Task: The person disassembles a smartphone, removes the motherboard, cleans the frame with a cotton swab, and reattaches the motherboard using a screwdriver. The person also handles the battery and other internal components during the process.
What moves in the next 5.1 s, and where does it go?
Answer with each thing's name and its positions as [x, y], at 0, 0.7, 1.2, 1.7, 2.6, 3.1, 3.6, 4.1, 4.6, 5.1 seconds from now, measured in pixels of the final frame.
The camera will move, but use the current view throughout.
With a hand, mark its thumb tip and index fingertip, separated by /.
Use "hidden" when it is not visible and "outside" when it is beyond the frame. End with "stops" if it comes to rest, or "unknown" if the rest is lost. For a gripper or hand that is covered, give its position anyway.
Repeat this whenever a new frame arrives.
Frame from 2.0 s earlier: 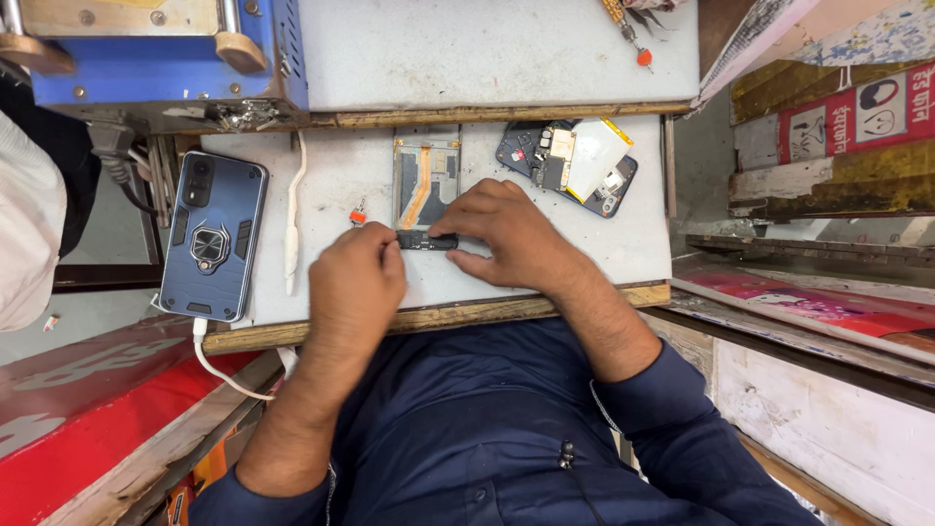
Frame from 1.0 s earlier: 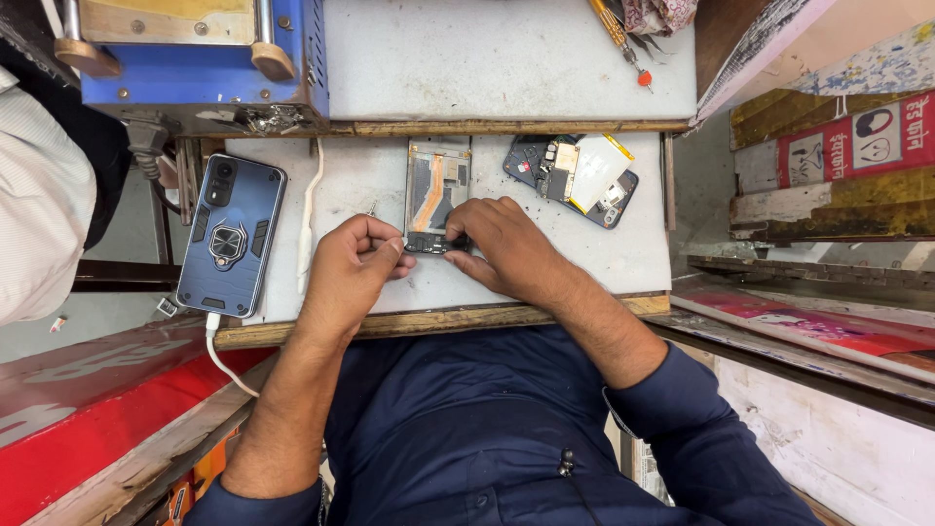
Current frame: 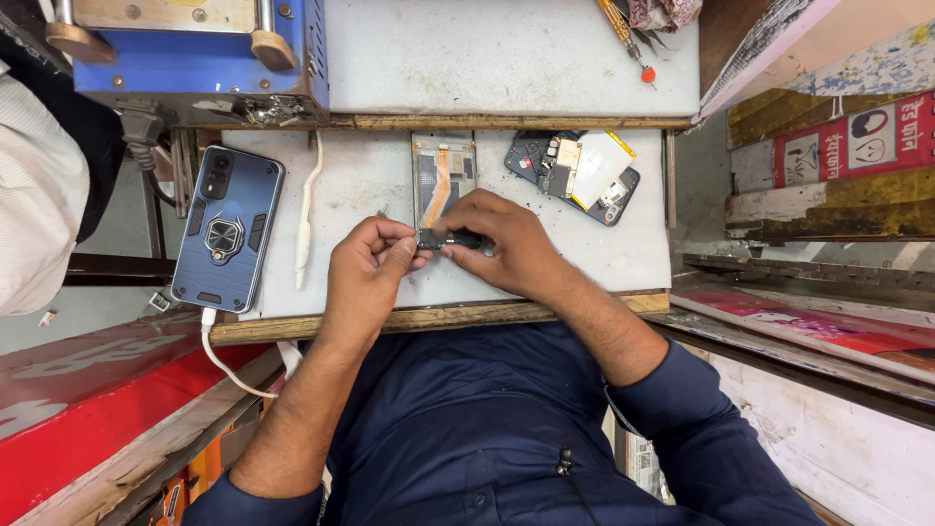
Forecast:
left hand: [410, 241]/[414, 235] [398, 241]/[403, 234] [293, 138]/[271, 144] [427, 256]/[422, 225] [429, 252]/[416, 244] [429, 252]/[416, 246] [431, 258]/[416, 243] [432, 259]/[420, 237] [435, 257]/[429, 232] [427, 243]/[425, 215]
right hand: [446, 258]/[439, 229] [435, 262]/[432, 233] [434, 259]/[430, 232] [435, 261]/[435, 232] [470, 265]/[463, 247] [462, 263]/[457, 236] [463, 261]/[459, 233] [461, 260]/[458, 232] [464, 257]/[459, 232] [454, 261]/[440, 217]

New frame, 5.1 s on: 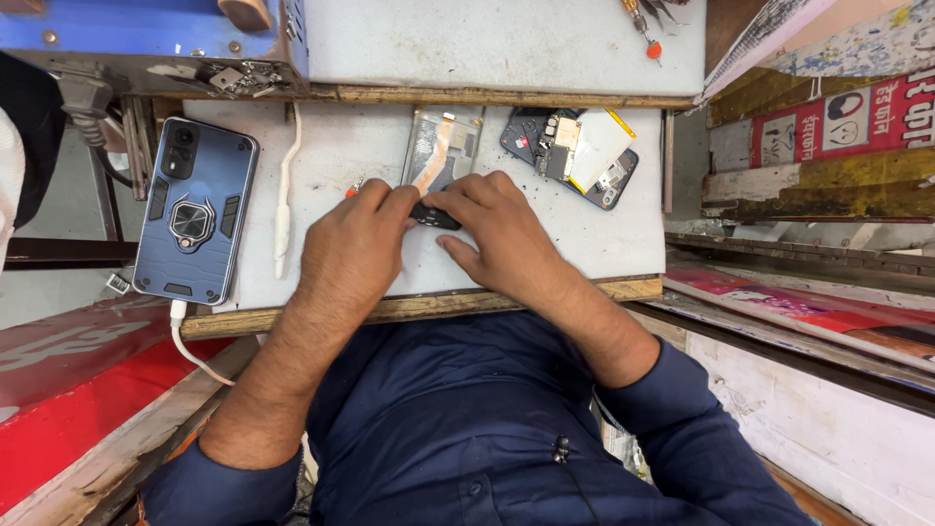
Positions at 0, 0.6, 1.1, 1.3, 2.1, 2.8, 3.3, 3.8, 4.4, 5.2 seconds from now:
phone frame with orange flex cable: [443, 156] [445, 169] [440, 175] [439, 175] [442, 177] [439, 179] [441, 177] [441, 179] [441, 174] [421, 195]
small black speaker cover: [434, 218] [410, 210] [410, 213] [406, 213] [413, 215] [413, 215] [413, 215] [413, 215] [414, 219] [420, 260]
red precision screwdriver: [351, 194] [339, 213] [328, 228] [338, 246] [381, 222] [396, 224] [379, 209] [356, 197] [362, 201] [373, 263]
left hand: [414, 226]/[411, 196] [362, 208]/[348, 178] [329, 230]/[315, 213] [350, 248]/[333, 234] [398, 224]/[377, 191] [406, 227]/[403, 201] [399, 208]/[367, 163] [385, 198]/[369, 205] [386, 203]/[370, 211] [402, 269]/[375, 263]
right hand: [442, 245]/[428, 199] [444, 242]/[381, 169] [439, 242]/[382, 187] [438, 244]/[381, 189] [432, 248]/[377, 185] [433, 250]/[380, 188] [433, 247]/[380, 181] [435, 245]/[379, 182] [442, 240]/[388, 185] [438, 279]/[442, 247]

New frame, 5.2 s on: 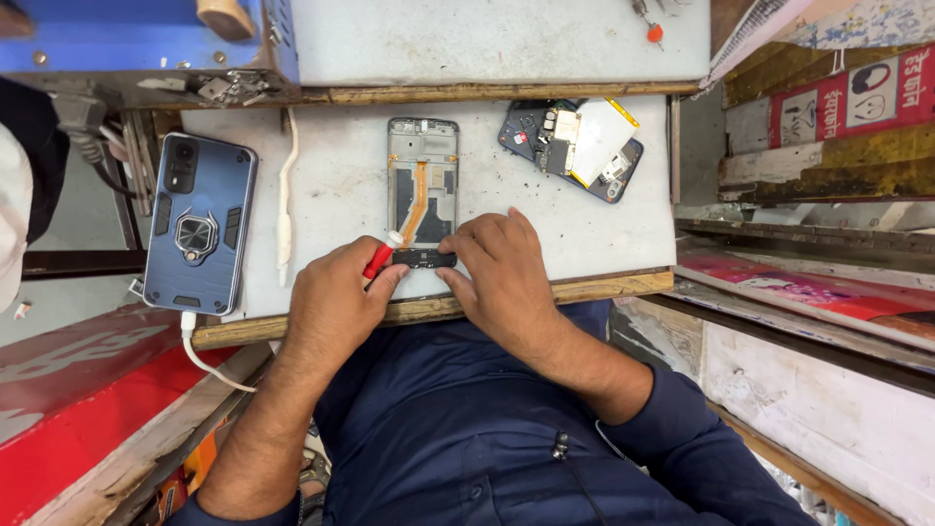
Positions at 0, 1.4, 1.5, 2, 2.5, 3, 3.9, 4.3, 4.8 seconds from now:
phone frame with orange flex cable: [424, 193] [422, 190] [421, 191] [410, 179] stops
small black speaker cover: [425, 259] [420, 256] [421, 257] [420, 247] [426, 247] [439, 237] [479, 202] [556, 138] [551, 136]
red precision screwdriver: [377, 263] [379, 265] [380, 266] [382, 259] [403, 253] [394, 250] [366, 230] [374, 236] [396, 232]
left hand: [407, 268]/[380, 262] [409, 267]/[384, 263] [410, 269]/[384, 263] [414, 262]/[388, 260] [421, 266]/[405, 235] [419, 256]/[407, 235] [405, 227]/[401, 211] [380, 233]/[372, 217] [404, 235]/[379, 217]
right hand: [443, 277]/[445, 245] [434, 267]/[426, 239] [434, 265]/[425, 239] [443, 251]/[424, 228] [447, 256]/[432, 223] [450, 256]/[431, 217] [509, 216]/[508, 195] [581, 160]/[592, 144] [469, 259]/[467, 228]

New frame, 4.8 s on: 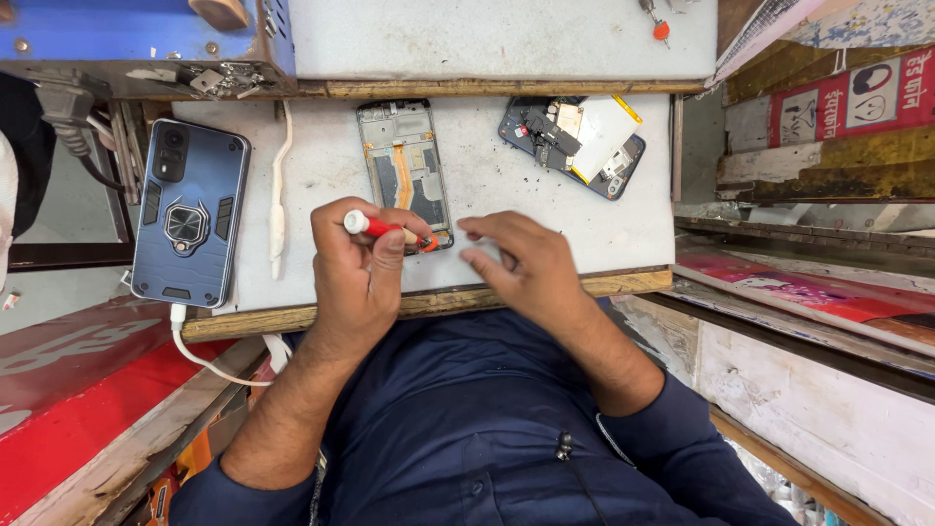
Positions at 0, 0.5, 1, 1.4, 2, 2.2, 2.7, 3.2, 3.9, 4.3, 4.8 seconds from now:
red precision screwdriver: [394, 231] [329, 226] [333, 196] [321, 214] stops
white toothbrush: [278, 188] [278, 188] [278, 188] [278, 188] [279, 185] [274, 189] [404, 265] [398, 272] [409, 261] [406, 270] [422, 267]
left hand: [402, 232]/[377, 213] [338, 214]/[316, 191] [360, 217]/[334, 178] [430, 274]/[422, 235] [303, 212]/[278, 184] [280, 218]/[262, 179] [389, 294]/[410, 257] [383, 300]/[406, 260] [381, 297]/[405, 260] [383, 302]/[407, 264] [433, 268]/[421, 241]
right hand: [467, 257]/[465, 226] [521, 148]/[528, 137] [458, 251]/[443, 232] [479, 236]/[446, 216] [554, 223]/[527, 210] [506, 238]/[485, 226] [471, 234]/[454, 208] [472, 231]/[453, 212] [475, 228]/[455, 209] [475, 229]/[457, 209] [475, 239]/[464, 217]

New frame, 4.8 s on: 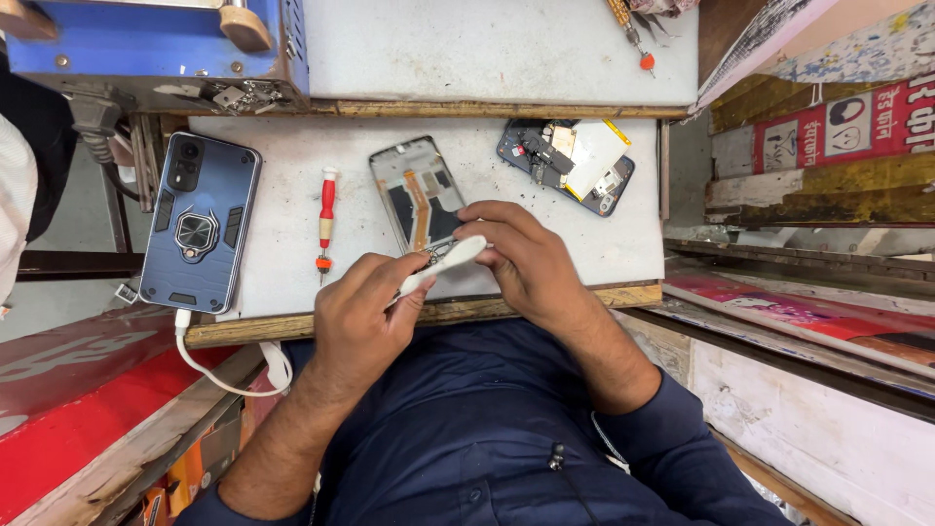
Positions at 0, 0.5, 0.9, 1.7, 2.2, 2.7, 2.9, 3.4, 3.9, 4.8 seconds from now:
phone frame with orange flex cable: [421, 200] [431, 203] [434, 202] [431, 195] [431, 195] [431, 196] [433, 195] [436, 198] [452, 206] [446, 196]
white toothbrush: [424, 275] [401, 253] [409, 252] [399, 250] [405, 248] [402, 251] [395, 246] [391, 249] [296, 232] [287, 213]
left hand: [431, 280]/[421, 254] [428, 250]/[408, 231] [438, 247]/[418, 228] [430, 242]/[414, 228] [436, 242]/[416, 228] [435, 243]/[416, 232] [431, 239]/[415, 227] [429, 241]/[413, 229] [298, 248]/[287, 211] [424, 259]/[429, 252]
right hand: [473, 252]/[463, 231] [477, 232]/[469, 211] [454, 241]/[459, 221] [450, 231]/[455, 226] [447, 233]/[461, 220] [451, 224]/[461, 224] [446, 222]/[459, 217] [454, 238]/[471, 200] [473, 273]/[484, 239] [459, 277]/[469, 226]

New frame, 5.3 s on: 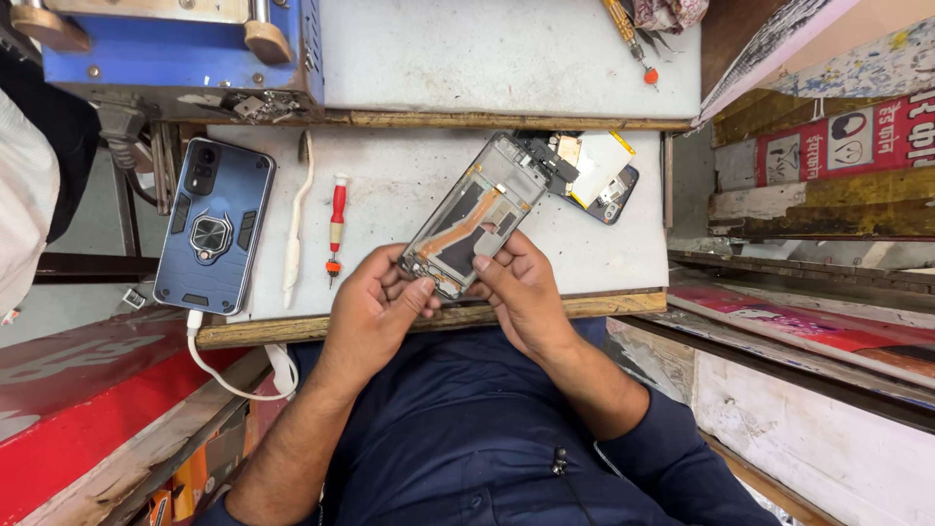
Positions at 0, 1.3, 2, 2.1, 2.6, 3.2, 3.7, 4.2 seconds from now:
phone frame with orange flex cable: [475, 216] [469, 226] [475, 229] [479, 225] [472, 230] [466, 242] stops
white toothbrush: [297, 219] [297, 219] [299, 214] [298, 215] [417, 264] [390, 257] [368, 243] [367, 253]
left hand: [428, 283]/[428, 256] [403, 267]/[417, 270] [318, 240]/[286, 211] [305, 238]/[282, 205] [414, 282]/[417, 243] [384, 280]/[389, 243] [375, 272]/[384, 233] [382, 276]/[390, 237]
right hand: [478, 256]/[469, 229] [471, 274]/[449, 274] [459, 233]/[444, 192] [469, 221]/[458, 190] [466, 227]/[449, 190] [457, 229]/[440, 201] stops

